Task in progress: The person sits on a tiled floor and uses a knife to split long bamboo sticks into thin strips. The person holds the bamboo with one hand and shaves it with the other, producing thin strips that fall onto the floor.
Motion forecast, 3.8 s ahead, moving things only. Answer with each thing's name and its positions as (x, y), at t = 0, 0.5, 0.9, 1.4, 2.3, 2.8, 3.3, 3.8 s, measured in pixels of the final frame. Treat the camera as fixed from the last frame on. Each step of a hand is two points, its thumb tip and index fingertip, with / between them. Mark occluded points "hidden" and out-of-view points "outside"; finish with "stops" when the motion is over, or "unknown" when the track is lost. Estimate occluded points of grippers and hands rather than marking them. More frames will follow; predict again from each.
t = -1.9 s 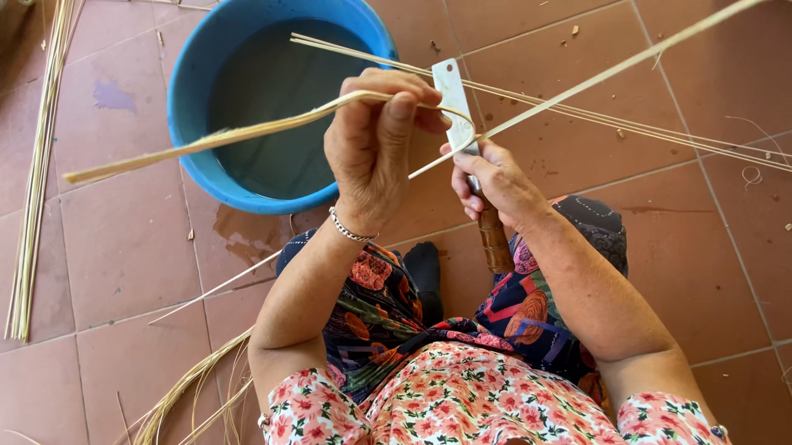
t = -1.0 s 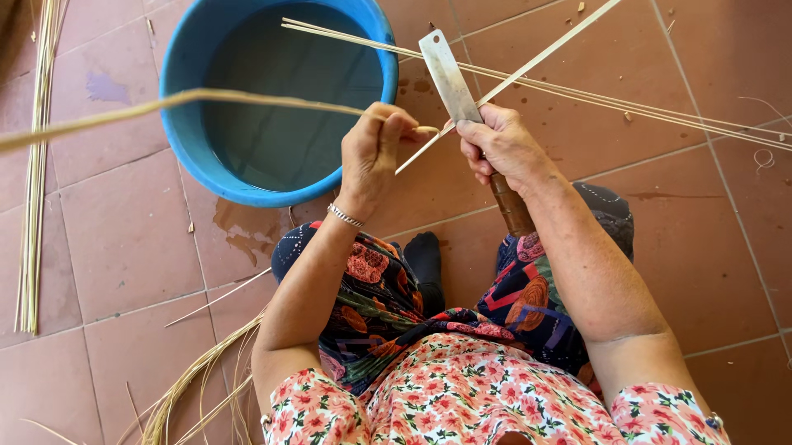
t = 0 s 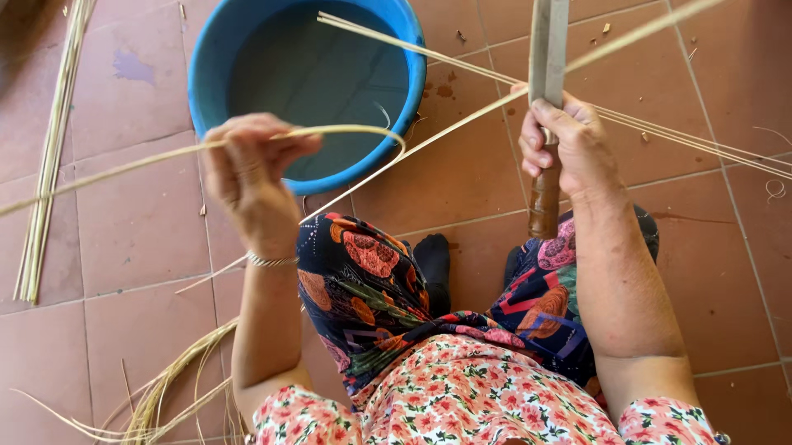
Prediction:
cleaver knife with wooden handle: (546, 105) (470, 168) (476, 162) (498, 142) (550, 124) (487, 147) (482, 149) (464, 153)
long bamboo strip: (406, 153) (482, 131) (480, 126) (430, 151) (411, 115) (440, 147) (443, 145) (473, 110)
left hand: (233, 135)/(262, 131) (466, 87)/(445, 38) (477, 116)/(466, 114) (360, 118)/(369, 123) (396, 129)/(398, 125) (429, 155)/(428, 155) (431, 152)/(430, 149) (473, 120)/(462, 116)
right hand: (538, 100)/(518, 95) (455, 154)/(442, 152) (457, 147)/(463, 153) (483, 130)/(473, 135) (559, 109)/(537, 112) (479, 141)/(459, 139) (466, 140)/(451, 142) (450, 148)/(450, 160)

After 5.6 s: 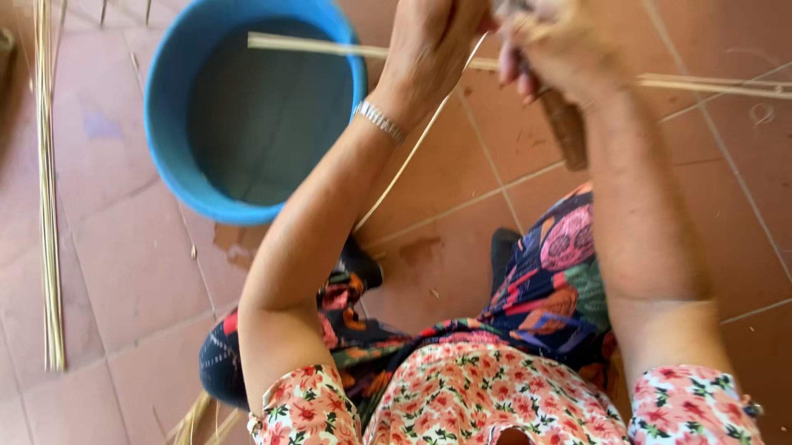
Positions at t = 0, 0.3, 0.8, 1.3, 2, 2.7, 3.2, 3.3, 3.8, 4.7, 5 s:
cleaver knife with wooden handle: (535, 62) (552, 2) (534, 15) (497, 55) (434, 122) (432, 102) (445, 96) (429, 97) (402, 157) (409, 145) (434, 143)
long bamboo strip: (475, 47) (485, 24) (350, 88) (274, 97) (329, 81) (251, 160) (188, 191) (188, 187) (233, 155) (239, 184) (210, 205)
thin curved bamboo strip: hidden outside (479, 16) (467, 38) (476, 46) (441, 48) (461, 56) (444, 56) (460, 73) (453, 78) (474, 89)
left hand: outside outside (141, 98)/(192, 95) (71, 121)/(134, 108) (387, 68)/(384, 85) (270, 133)/(299, 138) (169, 172)/(204, 172) (176, 167)/(212, 166) (268, 147)/(265, 129) (288, 156)/(298, 153) (234, 181)/(246, 179)
right hand: (506, 21)/(498, 42) outside outside/(509, 2) (481, 23)/(463, 24) (416, 106)/(413, 112) (410, 87)/(408, 98) (430, 83)/(423, 84) (417, 93)/(409, 89) (388, 150)/(385, 155) (391, 134)/(391, 137) (419, 131)/(419, 134)

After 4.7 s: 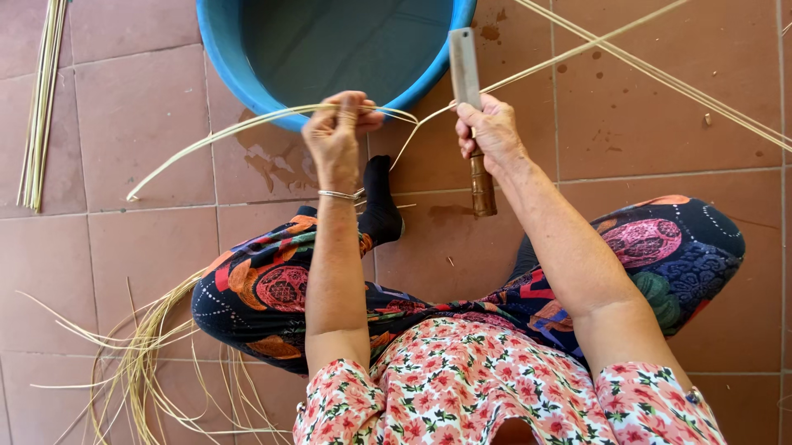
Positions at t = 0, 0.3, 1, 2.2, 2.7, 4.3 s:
cleaver knife with wooden handle: (473, 121) (493, 126) (440, 162) (453, 151) (479, 163) (474, 144)
long bamboo strip: (291, 110) (252, 124) (290, 110) (282, 118) (244, 111) hidden
thin curved bamboo strip: (544, 64) (552, 83) (549, 110) (557, 92) (547, 124) (744, 131)
left hand: (351, 96)/(361, 96) (284, 105)/(296, 108) (356, 96)/(369, 96) (382, 110)/(392, 116) (307, 104)/(315, 111) unknown
right hand: (459, 105)/(457, 108) (482, 110)/(481, 112) (430, 150)/(428, 152) (444, 139)/(442, 140) (470, 148)/(471, 151) (461, 134)/(452, 133)

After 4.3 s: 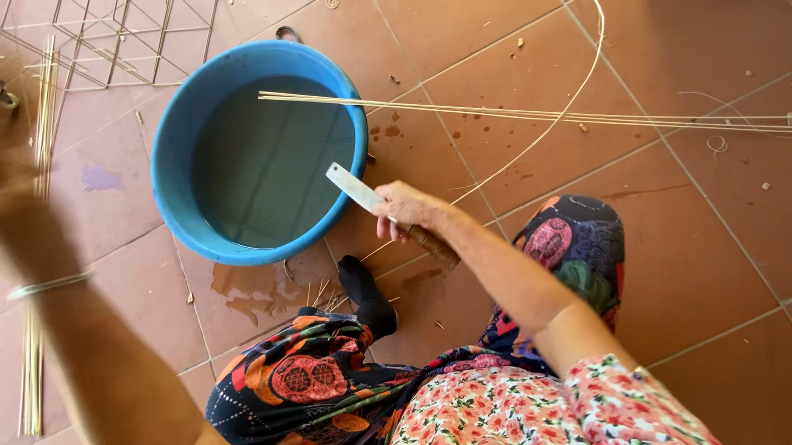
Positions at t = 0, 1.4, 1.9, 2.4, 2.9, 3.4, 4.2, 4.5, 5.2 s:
cleaver knife with wooden handle: (391, 213) (421, 158) (375, 195) (421, 157) (391, 183) (394, 182) (424, 145) (385, 200) (415, 153)
long bamboo strip: hidden (363, 184) (366, 197) (359, 189) (371, 192) (367, 202) (355, 200) (369, 187) (360, 200)
right hand: (376, 210)/(372, 211) (416, 142)/(402, 140) (370, 191)/(369, 194) (413, 142)/(411, 149) (388, 178)/(387, 173) (393, 174)/(391, 168) (418, 136)/(420, 131) (381, 193)/(379, 181) (408, 150)/(411, 145)

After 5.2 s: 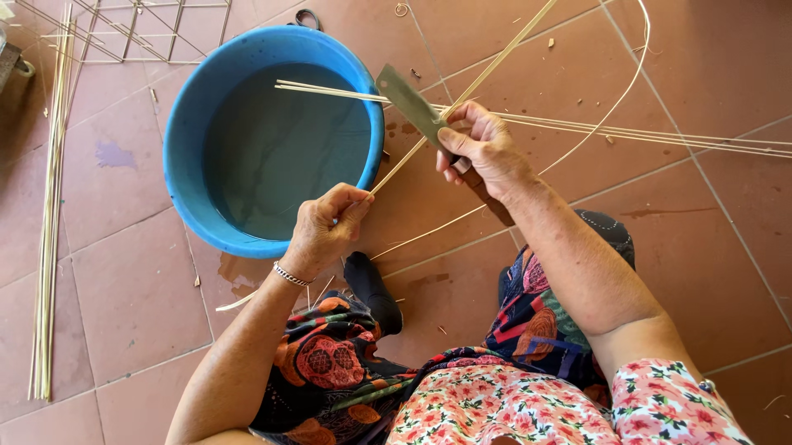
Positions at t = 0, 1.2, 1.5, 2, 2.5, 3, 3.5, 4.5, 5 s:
cleaver knife with wooden handle: (444, 138) (407, 183) (418, 162) (446, 141) (411, 180) (413, 184) (414, 185) (451, 134) (446, 138)
long bamboo strip: (384, 182) (387, 174) (389, 178) (380, 184) (383, 190) (382, 199) (389, 198) (362, 207) (358, 214)
left hand: (370, 204)/(370, 202) (384, 185)/(387, 179) (381, 192)/(383, 194) (364, 201)/(371, 203) (371, 197)/(381, 206) (373, 206)/(378, 212) (379, 203)/(385, 214) (350, 215)/(353, 227) (352, 221)/(359, 220)
right hand: (437, 134)/(440, 130) (401, 177)/(400, 164) (419, 154)/(418, 147) (443, 135)/(435, 122) (410, 176)/(403, 167) (414, 181)/(411, 169) (415, 182)/(410, 175) (454, 130)/(452, 131) (443, 139)/(443, 136)

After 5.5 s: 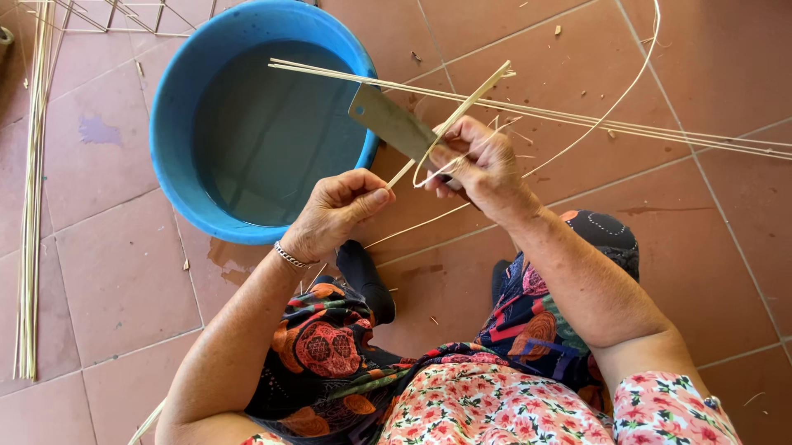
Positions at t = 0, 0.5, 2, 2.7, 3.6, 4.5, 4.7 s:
cleaver knife with wooden handle: (427, 151) (473, 101) (431, 194) (440, 201) (439, 206) (432, 213) (434, 212)
long bamboo strip: (386, 188) (368, 195) (178, 232) (175, 236) (178, 229) stops
left hand: (385, 196)/(390, 200) (368, 197)/(373, 204) (383, 166)/(387, 158) (385, 170)/(387, 169) (382, 175)/(383, 174) (386, 178)/(383, 182) (389, 180)/(385, 184)
right hand: (436, 148)/(431, 145) (484, 94)/(481, 71) (434, 169)/(388, 147) (444, 169)/(391, 158) (449, 173)/(391, 169) (443, 182)/(390, 178) (444, 181)/(394, 180)

